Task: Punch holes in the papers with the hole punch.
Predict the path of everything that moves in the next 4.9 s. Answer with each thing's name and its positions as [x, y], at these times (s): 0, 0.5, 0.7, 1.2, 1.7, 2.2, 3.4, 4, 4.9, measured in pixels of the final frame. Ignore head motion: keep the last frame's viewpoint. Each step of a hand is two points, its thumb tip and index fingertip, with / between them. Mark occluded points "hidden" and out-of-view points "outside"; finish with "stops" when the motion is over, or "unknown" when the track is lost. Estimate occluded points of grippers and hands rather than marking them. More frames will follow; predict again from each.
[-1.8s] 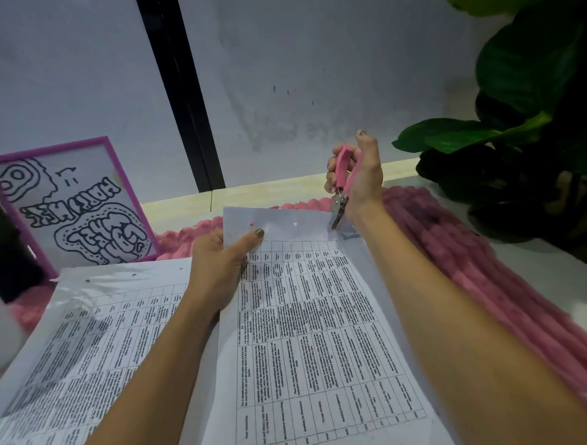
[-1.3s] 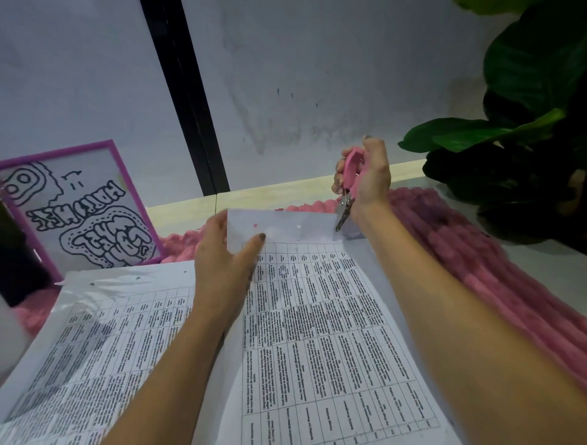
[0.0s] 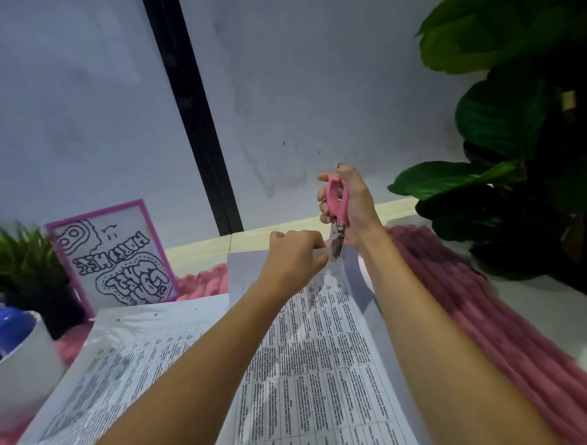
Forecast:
pink-handled hole punch: [338, 215] [417, 301] [408, 277] [438, 190] [323, 231] [211, 328] [280, 272] [283, 265] [273, 257]
printed paper sheet: [307, 356] [307, 335] [311, 311] [290, 185] [173, 260] [129, 416] [120, 420] stops
printed paper sheet: hidden hidden [313, 368] [313, 368] [313, 368] [313, 368] [313, 368] [280, 350] [272, 358]
left hand: [327, 246]/[322, 250] [316, 229]/[305, 225] [255, 233]/[192, 233] [211, 205]/[222, 210] [61, 277]/[51, 265] outside [266, 294]/[258, 277] [251, 281]/[245, 267] [245, 273]/[255, 270]
right hand: [338, 165]/[319, 178] [354, 281]/[359, 277] [365, 255]/[369, 257] [384, 142]/[405, 166] [264, 203]/[277, 201] [215, 360]/[214, 345] [278, 273]/[278, 278] [274, 261]/[275, 265] [260, 270]/[260, 273]

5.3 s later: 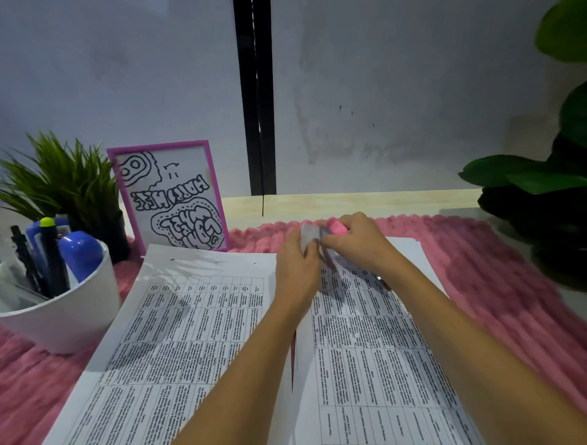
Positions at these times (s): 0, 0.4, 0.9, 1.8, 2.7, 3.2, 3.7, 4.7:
pink-handled hole punch: [339, 229] [343, 223] [329, 183] [326, 200] [327, 205] [331, 205] [361, 206] [376, 208]
printed paper sheet: [369, 332] [374, 334] [353, 326] [356, 328] [356, 330] [362, 332] [375, 333] [379, 334]
left hand: [311, 233]/[313, 225] [303, 232]/[313, 231] [305, 232]/[316, 240] [310, 226]/[311, 235] [313, 232]/[314, 236] [318, 230]/[317, 236] [311, 232]/[313, 233] [334, 249]/[321, 236]
right hand: [322, 240]/[333, 254] [324, 231]/[329, 231] [339, 136]/[325, 132] [334, 148]/[316, 166] [335, 163]/[324, 174] [336, 159]/[322, 173] [366, 157]/[351, 173] [380, 167]/[373, 178]

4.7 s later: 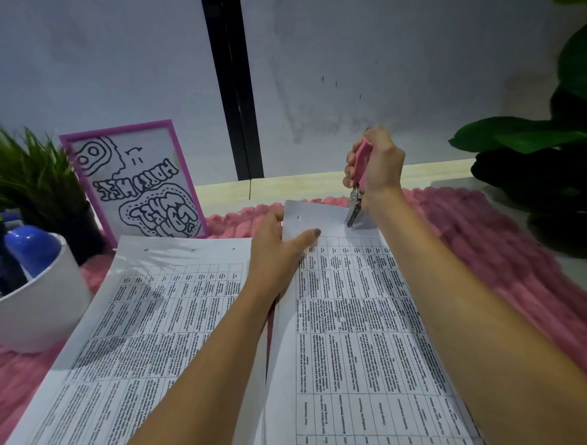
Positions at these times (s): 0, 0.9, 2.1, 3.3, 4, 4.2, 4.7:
pink-handled hole punch: [359, 183] [403, 179] [407, 178] [417, 176] [475, 233] [455, 209] [520, 160]
printed paper sheet: [353, 317] [362, 317] [361, 314] [360, 325] [350, 299] [358, 249] [364, 160]
left hand: [315, 229]/[300, 216] [316, 234]/[316, 220] [313, 230]/[309, 221] [390, 208]/[379, 207] [376, 169]/[365, 172] [342, 114]/[303, 59] [291, 179]/[285, 169]
right hand: [361, 138]/[354, 150] [415, 129]/[389, 139] [419, 131]/[390, 132] [436, 127]/[414, 123] [400, 194]/[408, 208] [407, 180]/[414, 185] [482, 84]/[468, 83]

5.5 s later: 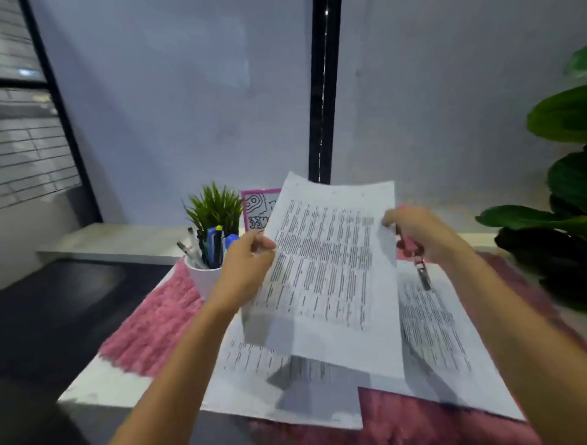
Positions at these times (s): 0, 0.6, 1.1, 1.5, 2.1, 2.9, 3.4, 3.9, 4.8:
pink-handled hole punch: [413, 251] [341, 278] [373, 264] [375, 266] [376, 264] [396, 242] [389, 243] [385, 244] [402, 261]
printed paper sheet: [323, 257] [286, 322] [285, 310] stops
printed paper sheet: [436, 321] [436, 321] [436, 321] [436, 321] [400, 278] [396, 269] [392, 272] [387, 273] [392, 275]
left hand: [270, 251]/[274, 246] [229, 328]/[240, 330] [340, 285]/[340, 276] [362, 277]/[366, 272] [366, 268]/[359, 255] [363, 252]/[362, 240] [367, 255]/[363, 242] [370, 247]/[367, 239] [358, 250]/[363, 251]
right hand: [384, 227]/[389, 230] [337, 284]/[343, 271] [371, 264]/[379, 258] [370, 265]/[374, 254] [372, 261]/[374, 252] [384, 240]/[383, 229] [376, 243]/[375, 220] [369, 244]/[369, 223] [371, 240]/[372, 224]

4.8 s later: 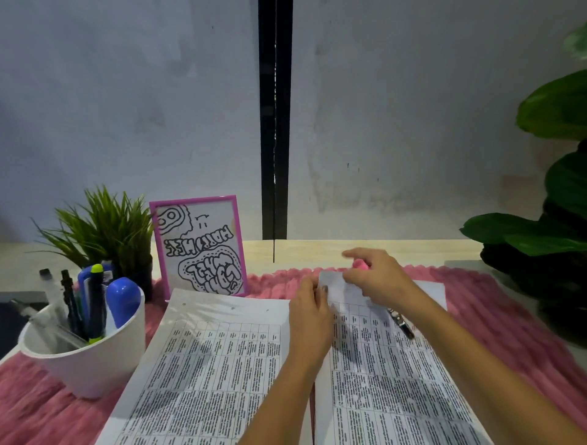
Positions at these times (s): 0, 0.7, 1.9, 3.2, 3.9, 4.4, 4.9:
pink-handled hole punch: [382, 297] [506, 308] [504, 343] [348, 251] [352, 263] [354, 259] [398, 260]
printed paper sheet: [390, 390] [392, 390] [387, 401] [380, 403] [377, 402] [380, 401] [385, 400]
left hand: [322, 283]/[329, 283] [312, 284]/[324, 284] [334, 284]/[340, 279] [331, 280]/[335, 278] [337, 286]/[341, 284] [334, 280]/[337, 291] [335, 287]/[340, 286]
right hand: [339, 269]/[340, 244] [432, 269]/[433, 252] [438, 302]/[426, 278] [345, 209]/[340, 218] [353, 230]/[355, 236] [353, 224]/[346, 224] [398, 225]/[388, 227]

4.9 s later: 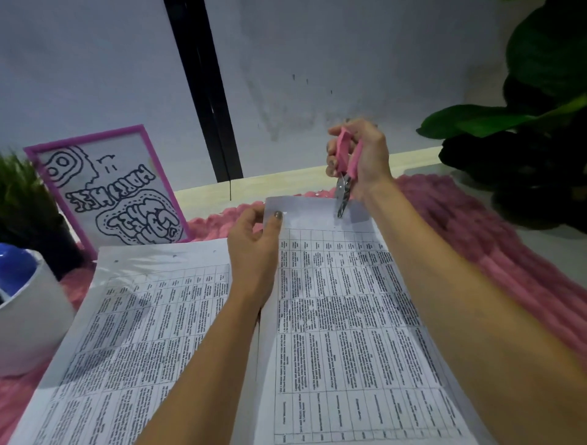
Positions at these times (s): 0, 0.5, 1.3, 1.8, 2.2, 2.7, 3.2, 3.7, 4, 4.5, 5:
pink-handled hole punch: [345, 172] [344, 182] [385, 175] [390, 183] [388, 180] [386, 175] [405, 188] [436, 172] [477, 127] [460, 141] [250, 266]
printed paper sheet: [339, 312] [343, 315] [345, 314] [342, 316] [340, 315] [338, 316] [321, 300] [324, 178] [339, 131] [307, 122] [161, 353]
left hand: [278, 212]/[282, 211] [292, 219]/[289, 212] [300, 225]/[297, 216] [300, 227]/[299, 216] [297, 214]/[267, 190] [368, 206]/[356, 196] [345, 182]/[335, 182] outside [279, 139]/[261, 140] [205, 137]/[187, 113] [59, 369]/[61, 369]
right hand: [339, 130]/[330, 135] [338, 143]/[339, 147] [388, 139]/[372, 134] [391, 143]/[386, 147] [391, 137]/[379, 137] [392, 129]/[379, 130] [395, 116]/[398, 103] [387, 129]/[386, 128] [422, 60]/[427, 56] [412, 77]/[457, 84] [248, 294]/[246, 280]

